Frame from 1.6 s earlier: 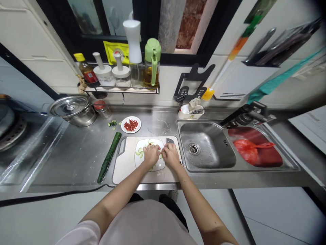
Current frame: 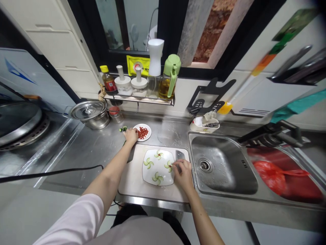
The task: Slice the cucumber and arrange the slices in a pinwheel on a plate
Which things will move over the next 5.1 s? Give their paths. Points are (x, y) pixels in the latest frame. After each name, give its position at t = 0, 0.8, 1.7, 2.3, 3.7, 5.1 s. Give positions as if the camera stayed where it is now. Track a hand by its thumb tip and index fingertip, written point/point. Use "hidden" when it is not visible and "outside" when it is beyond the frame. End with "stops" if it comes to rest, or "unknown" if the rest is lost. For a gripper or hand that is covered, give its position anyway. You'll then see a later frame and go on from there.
small red chili piece: hidden (140, 132) (157, 164) (158, 176) stops
left hand: (137, 132)/(138, 132) (139, 132)/(139, 132) (155, 162)/(154, 163) (157, 175)/(155, 175) (155, 176)/(154, 176) (152, 173)/(152, 173)
right hand: (174, 165)/(173, 165) (173, 165)/(172, 165) (165, 168)/(163, 169) (160, 174)/(158, 176) (158, 177)/(158, 179) (167, 173)/(165, 173)

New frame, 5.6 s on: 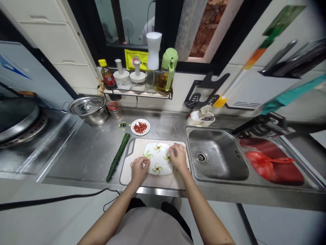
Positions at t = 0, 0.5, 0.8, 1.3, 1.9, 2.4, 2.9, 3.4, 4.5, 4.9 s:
small red chili piece: hidden hidden hidden hidden (148, 121) (159, 133) (152, 154) (149, 156) stops
left hand: (148, 161)/(148, 162) (149, 161)/(150, 162) (147, 160)/(148, 161) (144, 159)/(144, 158) (145, 159)/(146, 158) (144, 157)/(144, 156) (140, 154)/(140, 152) (143, 154)/(142, 151) (146, 154)/(145, 151) (146, 154)/(145, 151)
right hand: (171, 149)/(169, 150) (153, 125)/(151, 125) (149, 122)/(146, 123) (147, 122)/(146, 123) (149, 122)/(149, 123) (161, 132)/(161, 133) (153, 153)/(153, 154) (150, 154)/(150, 155) stops

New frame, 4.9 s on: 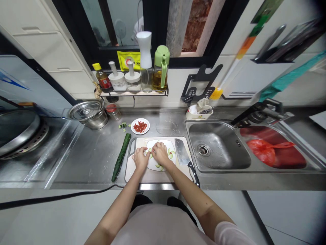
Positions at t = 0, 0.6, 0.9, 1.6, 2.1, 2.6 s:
white plate with cucumber pinwheels: (161, 155) (161, 155) (161, 155) (160, 155) (163, 155) (165, 160)
small red chili piece: (161, 165) (161, 165) (161, 165) (161, 165) (163, 165) (165, 174)
left hand: (149, 151)/(147, 149) (140, 151)/(138, 148) (137, 155)/(135, 153) (146, 163)/(146, 158) (151, 164)/(148, 157) (151, 171)/(147, 160)
right hand: (152, 151)/(152, 152) (173, 142)/(172, 144) (182, 157)/(182, 157) (175, 163)/(174, 160) (178, 162)/(179, 161) (177, 166)/(176, 160)

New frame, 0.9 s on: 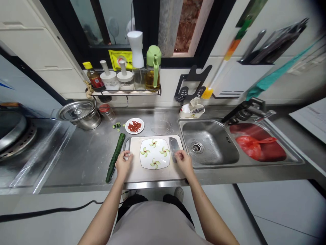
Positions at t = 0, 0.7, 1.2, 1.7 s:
small red chili piece: (155, 163) (155, 163) (158, 163) (159, 172)
left hand: (131, 154)/(129, 152) (141, 162)/(140, 157) (145, 162)/(142, 156) (145, 169)/(142, 159)
right hand: (176, 154)/(175, 155) (169, 161)/(168, 158) (171, 159)/(173, 158) (171, 163)/(170, 157)

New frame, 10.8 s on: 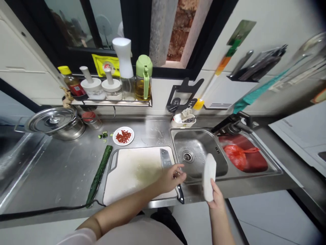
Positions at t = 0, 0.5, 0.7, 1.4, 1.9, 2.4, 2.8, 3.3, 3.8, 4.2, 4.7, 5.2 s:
empty white square plate: hidden (176, 153) (168, 146) (152, 137) (150, 136) stops
long green cucumber: (99, 175) (99, 175) (99, 175) (99, 175) (99, 175) (99, 175) (99, 175) (99, 175) (98, 171) (101, 173) (116, 181) (116, 182)
black-handled cleaver: (168, 163) (168, 163) (168, 163) (168, 163) (168, 163) (168, 163) (168, 163) (168, 163) (168, 172) (168, 174) (168, 176) (166, 174)
left hand: (183, 175)/(182, 167) (166, 165)/(165, 148) (158, 157)/(156, 143) (139, 145)/(141, 135) (137, 144)/(139, 136) (137, 143)/(139, 138) (137, 143)/(139, 139) (114, 151)/(112, 146) (107, 157)/(103, 151) (114, 161)/(112, 152) (130, 175)/(133, 165) (135, 171)/(139, 164)

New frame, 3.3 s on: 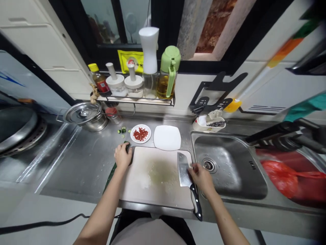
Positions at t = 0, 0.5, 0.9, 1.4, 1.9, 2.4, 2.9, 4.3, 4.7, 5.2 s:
long green cucumber: (115, 169) (114, 165) (117, 168) (130, 178) (129, 180) stops
black-handled cleaver: (188, 181) (187, 184) (187, 186) (187, 190) (184, 186) (167, 184) (164, 182) (164, 182) (164, 180) (162, 178)
left hand: (130, 148)/(128, 143) (124, 153)/(121, 146) (129, 159)/(129, 150) (144, 176)/(148, 167) (149, 173)/(154, 166) (150, 176)/(156, 169) stops
right hand: (189, 168)/(191, 166) (188, 186)/(190, 178) (188, 188)/(191, 179) (187, 188)/(187, 183) (183, 184)/(183, 183) (168, 185)/(168, 182) (165, 185)/(165, 182) (165, 189)/(162, 184) stops

